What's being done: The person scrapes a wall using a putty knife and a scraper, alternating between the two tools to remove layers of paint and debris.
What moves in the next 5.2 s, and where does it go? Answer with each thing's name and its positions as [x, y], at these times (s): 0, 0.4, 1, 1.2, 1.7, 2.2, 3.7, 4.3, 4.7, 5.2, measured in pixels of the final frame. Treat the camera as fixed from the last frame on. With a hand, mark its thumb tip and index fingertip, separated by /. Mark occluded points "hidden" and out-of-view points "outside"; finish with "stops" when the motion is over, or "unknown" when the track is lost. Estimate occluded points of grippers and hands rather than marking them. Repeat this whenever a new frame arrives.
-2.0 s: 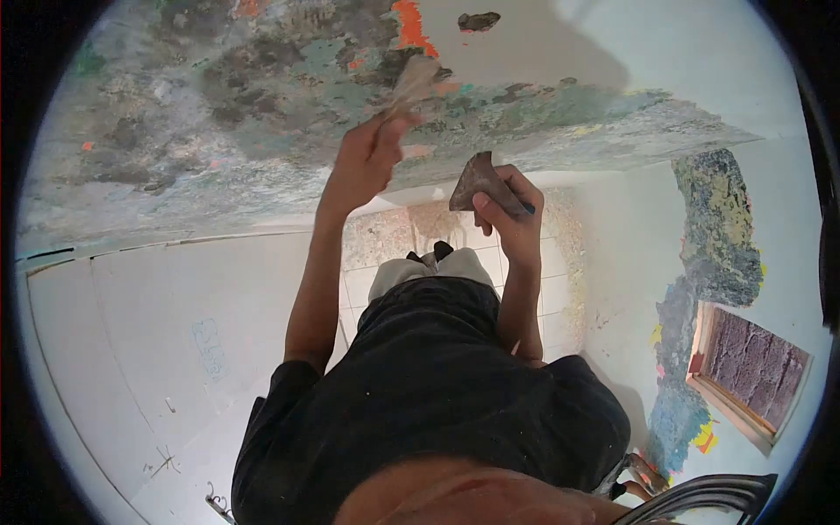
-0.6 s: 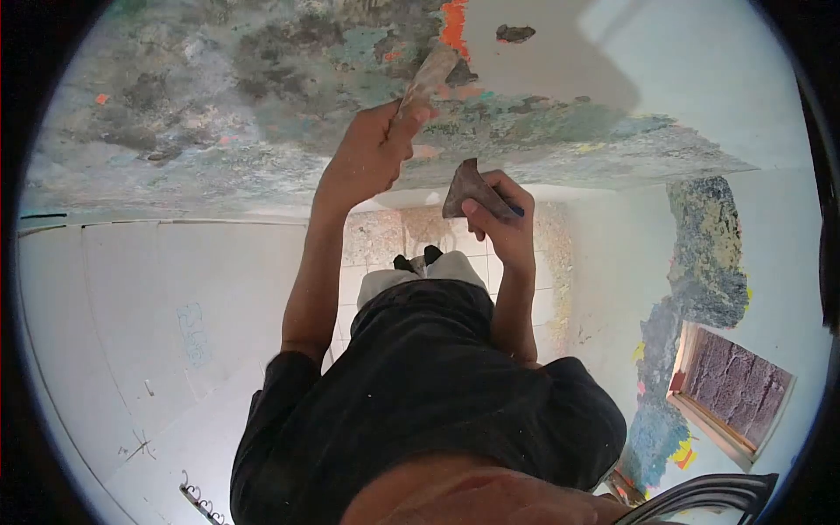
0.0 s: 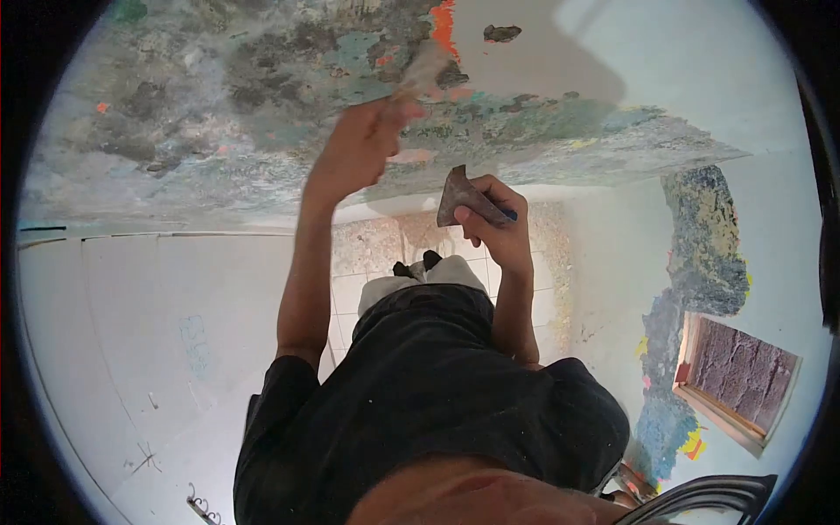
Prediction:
yellow-handled putty knife: [407, 89] [401, 90] [407, 92] [412, 91] [422, 90] [413, 94] [429, 91] [428, 141] [498, 171] [495, 142]
wide rusty scraper with blue handle: [470, 199] [473, 199] [483, 191] [476, 189] [473, 194] [473, 200] [457, 195] [446, 210] [439, 233] [383, 247]
left hand: [414, 106]/[418, 117] [407, 109]/[414, 119] [414, 108]/[424, 118] [418, 109]/[425, 121] [429, 107]/[431, 116] [421, 110]/[424, 118] [429, 111]/[429, 120] [433, 167]/[443, 157] [423, 232]/[420, 208] [389, 259]/[394, 229]
right hand: [456, 211]/[461, 197] [461, 208]/[466, 195] [470, 207]/[474, 195] [464, 200]/[469, 189] [461, 206]/[466, 194] [463, 212]/[468, 200] [446, 208]/[449, 197] [417, 223]/[426, 203] [435, 208]/[436, 194] [459, 175]/[458, 174]

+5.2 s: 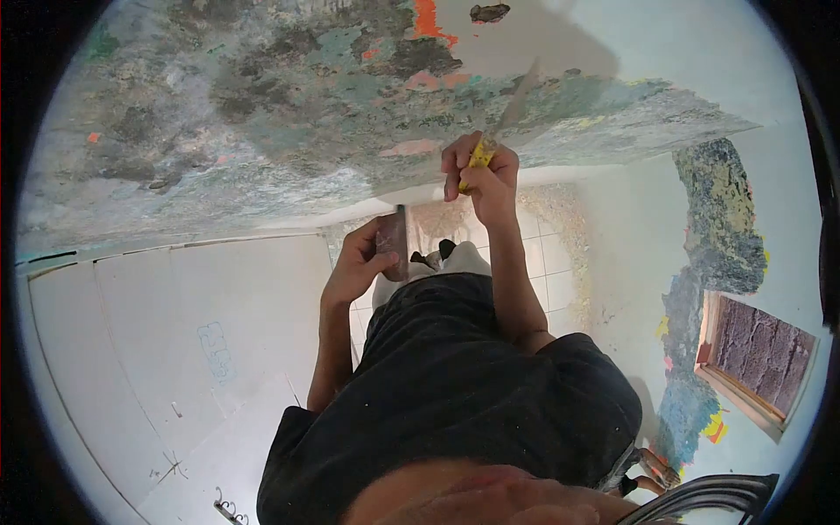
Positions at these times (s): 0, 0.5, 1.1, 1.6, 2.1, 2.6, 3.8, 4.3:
yellow-handled putty knife: [496, 127] [435, 112] [425, 108] [441, 95] [437, 104] [443, 102] [446, 110] [441, 105]
wide rusty scraper with blue handle: [390, 244] [356, 242] [339, 239] [319, 243] stops
left hand: [397, 256]/[400, 225] [360, 251]/[361, 223] [341, 248]/[345, 222] [319, 254]/[324, 232] stops
right hand: [461, 165]/[460, 163] [419, 134]/[432, 121] [403, 123]/[448, 87] [414, 106]/[463, 74] [409, 120]/[453, 88] [413, 119]/[457, 87] [416, 123]/[461, 93] [410, 118]/[456, 88]

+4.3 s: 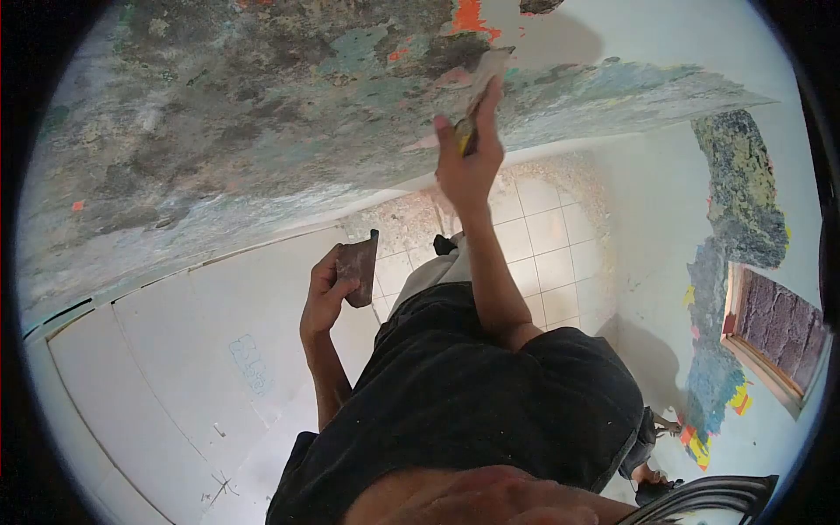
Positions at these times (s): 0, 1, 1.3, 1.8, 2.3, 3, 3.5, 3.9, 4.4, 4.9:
yellow-handled putty knife: [476, 105] [466, 109] [469, 109] [471, 110] [466, 109] [478, 111] [494, 109] [514, 94] [543, 129] [545, 123]
wide rusty scraper with blue handle: [356, 269] [354, 264] [354, 269] [360, 266] [363, 264] [369, 259] [382, 255] [380, 248] [389, 243] [404, 250]
left hand: [355, 280]/[357, 257] [352, 277]/[355, 255] [353, 279]/[355, 257] [357, 278]/[359, 255] [360, 275]/[362, 250] [368, 272]/[370, 250] [369, 265]/[367, 252] [364, 250]/[355, 231] [367, 246]/[364, 221] [381, 249]/[379, 224]
right hand: [444, 122]/[491, 83] [435, 125]/[487, 90] [441, 124]/[489, 90] [442, 119]/[492, 84] [439, 118]/[493, 81] [454, 117]/[504, 78] [468, 114]/[517, 77] [491, 106]/[531, 70] [539, 139]/[528, 146] [549, 124]/[544, 141]

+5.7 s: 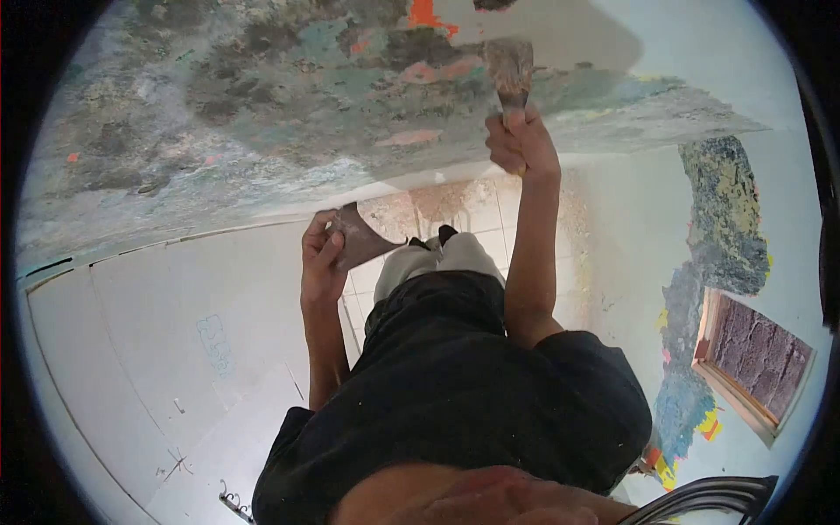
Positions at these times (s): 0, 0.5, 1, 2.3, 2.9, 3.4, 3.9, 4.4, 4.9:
yellow-handled putty knife: [513, 108] [513, 110] [512, 114] [514, 93] [516, 106] [529, 111] [544, 106] [553, 113] [545, 89]
wide rusty scraper with blue handle: [357, 239] [362, 243] [362, 243] [368, 243] [364, 244] [365, 246] [361, 252] [367, 256] [354, 259]
left hand: [339, 236]/[339, 213] [342, 238]/[339, 217] [342, 241]/[343, 220] [350, 238]/[351, 220] [344, 240]/[344, 220] [347, 242]/[344, 225] [340, 246]/[339, 227] [346, 251]/[345, 232] [335, 259]/[334, 241]
right hand: [520, 108]/[515, 133] [520, 112]/[516, 133] [521, 106]/[517, 122] [518, 101]/[488, 87] [516, 111]/[506, 117] [520, 111]/[530, 129] [531, 106]/[536, 118] [539, 116]/[535, 120] [530, 106]/[549, 122]

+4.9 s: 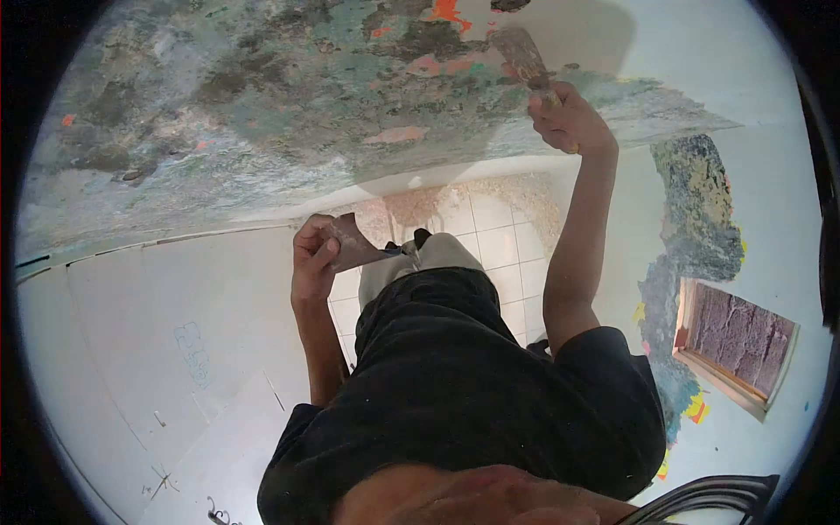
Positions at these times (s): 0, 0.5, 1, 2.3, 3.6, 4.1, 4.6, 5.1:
yellow-handled putty knife: [541, 85] [541, 85] [536, 83] [511, 87] [515, 115] [435, 102] [441, 96] [458, 111]
right hand: [527, 100]/[543, 114] [530, 95]/[542, 109] [529, 96]/[542, 109] [500, 102]/[518, 116] [511, 115]/[487, 94] [419, 117]/[443, 79] [422, 102]/[449, 69] [435, 116]/[435, 91]

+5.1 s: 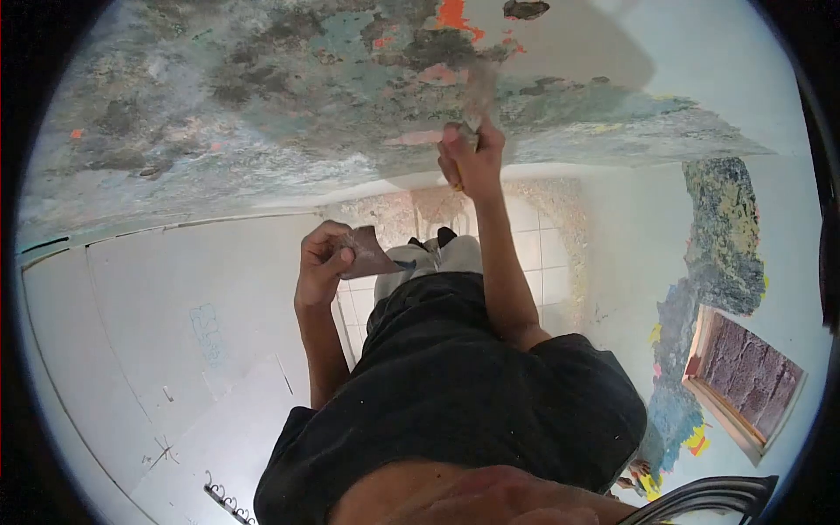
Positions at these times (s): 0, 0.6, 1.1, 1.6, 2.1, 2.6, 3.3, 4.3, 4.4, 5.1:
yellow-handled putty knife: [471, 126] [489, 118] [489, 121] [493, 126] [495, 125] [494, 124] [493, 122] [501, 121] [504, 122] [528, 120]
right hand: [446, 131]/[448, 102] [506, 126]/[472, 111] [507, 126]/[473, 106] [510, 130]/[481, 108] [513, 126]/[482, 108] [512, 127]/[481, 108] [508, 131]/[476, 107] [516, 126]/[486, 109] [518, 126]/[488, 107] [539, 125]/[516, 119]

